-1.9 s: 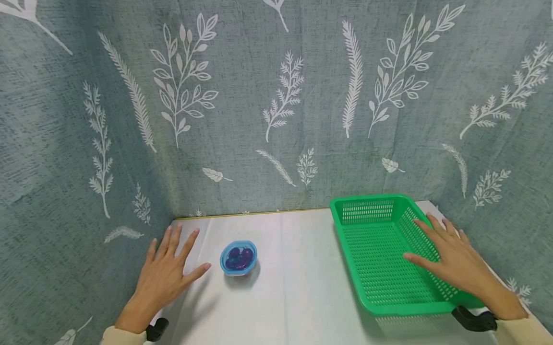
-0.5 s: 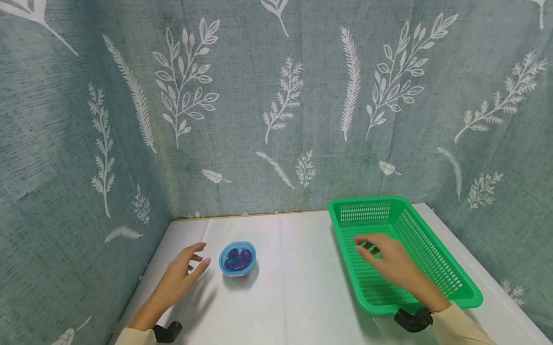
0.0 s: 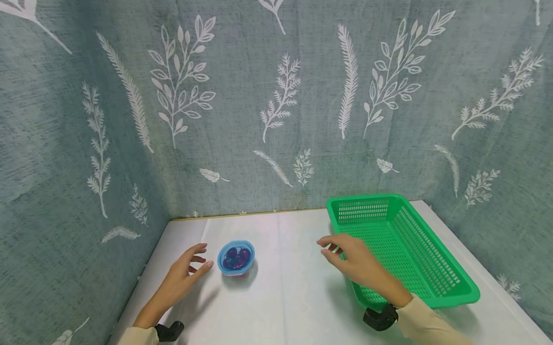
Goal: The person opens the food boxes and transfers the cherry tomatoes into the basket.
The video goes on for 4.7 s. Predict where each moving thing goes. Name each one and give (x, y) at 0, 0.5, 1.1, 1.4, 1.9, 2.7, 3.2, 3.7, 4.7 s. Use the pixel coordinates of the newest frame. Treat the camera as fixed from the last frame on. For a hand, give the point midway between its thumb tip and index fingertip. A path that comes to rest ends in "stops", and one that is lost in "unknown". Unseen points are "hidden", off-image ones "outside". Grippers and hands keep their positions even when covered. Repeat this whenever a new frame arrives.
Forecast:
left hand: (204, 251) (208, 253) (216, 256) (218, 258) (222, 257) stops
right hand: (312, 248) (282, 258) (259, 269) (251, 271) (246, 268) (239, 269) (236, 271) (236, 267) (238, 266)

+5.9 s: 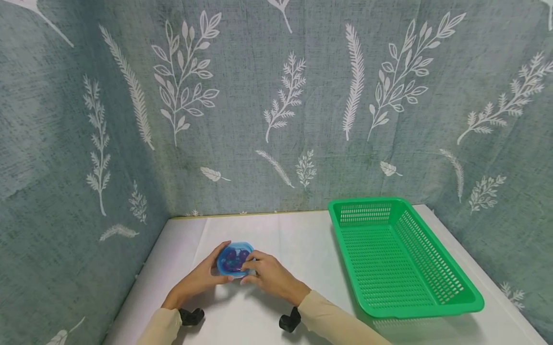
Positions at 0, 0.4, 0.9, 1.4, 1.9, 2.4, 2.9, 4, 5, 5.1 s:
right hand: (235, 274) (237, 270) (238, 265) (237, 265) (236, 266) (236, 266) (231, 259) (247, 268) (238, 274) (239, 273)

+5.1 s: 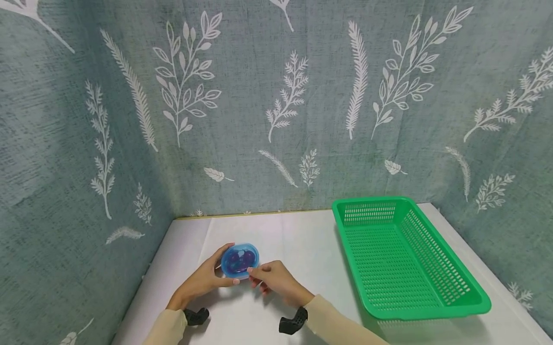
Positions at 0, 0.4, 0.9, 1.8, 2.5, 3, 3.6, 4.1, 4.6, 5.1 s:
translucent blue lid: (240, 260) (240, 260) (239, 258) (267, 241) (283, 237) (289, 240) stops
right hand: (243, 273) (241, 273) (243, 270) (270, 254) (284, 248) (288, 248) (291, 251) (290, 248) (272, 246) (254, 255)

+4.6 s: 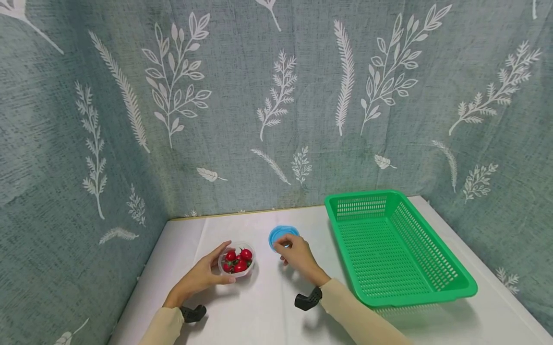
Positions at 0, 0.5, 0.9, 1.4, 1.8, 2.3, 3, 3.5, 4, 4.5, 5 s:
red cherry tomato: (245, 254) (245, 254) (245, 254) (245, 254) (247, 256) (245, 257) (244, 259) (245, 264) (245, 262) (244, 255) (254, 247)
right hand: (266, 244) (249, 253) (238, 259) (235, 259) (236, 256) (236, 259) (235, 264) (235, 267) (235, 265) (235, 257) (244, 250)

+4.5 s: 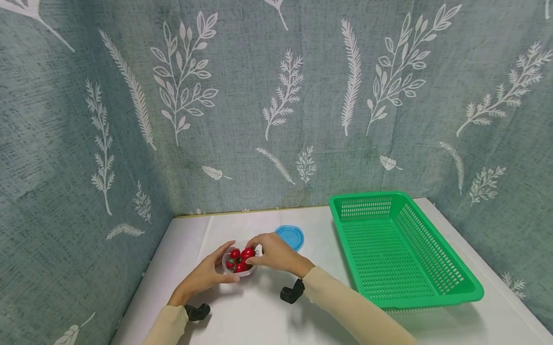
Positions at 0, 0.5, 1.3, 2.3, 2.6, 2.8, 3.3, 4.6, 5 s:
red cherry tomato: (248, 254) (258, 246) (281, 233) (322, 218) (333, 215) (340, 213) (357, 212) (375, 215) (377, 216)
right hand: (239, 256) (249, 248) (272, 235) (311, 220) (322, 217) (330, 215) (346, 213) (364, 216) (367, 216)

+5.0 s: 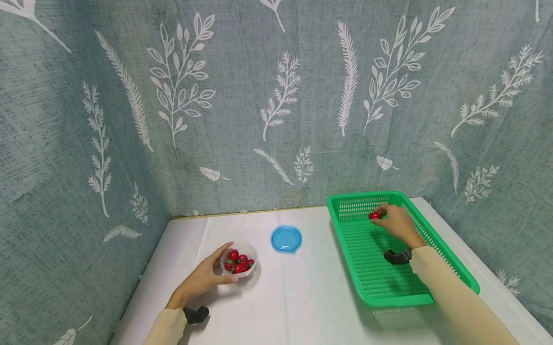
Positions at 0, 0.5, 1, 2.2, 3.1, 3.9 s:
red cherry tomato: (375, 216) (377, 227) stops
right hand: (364, 216) (360, 214) (342, 212) (295, 224) (260, 241) (243, 257)

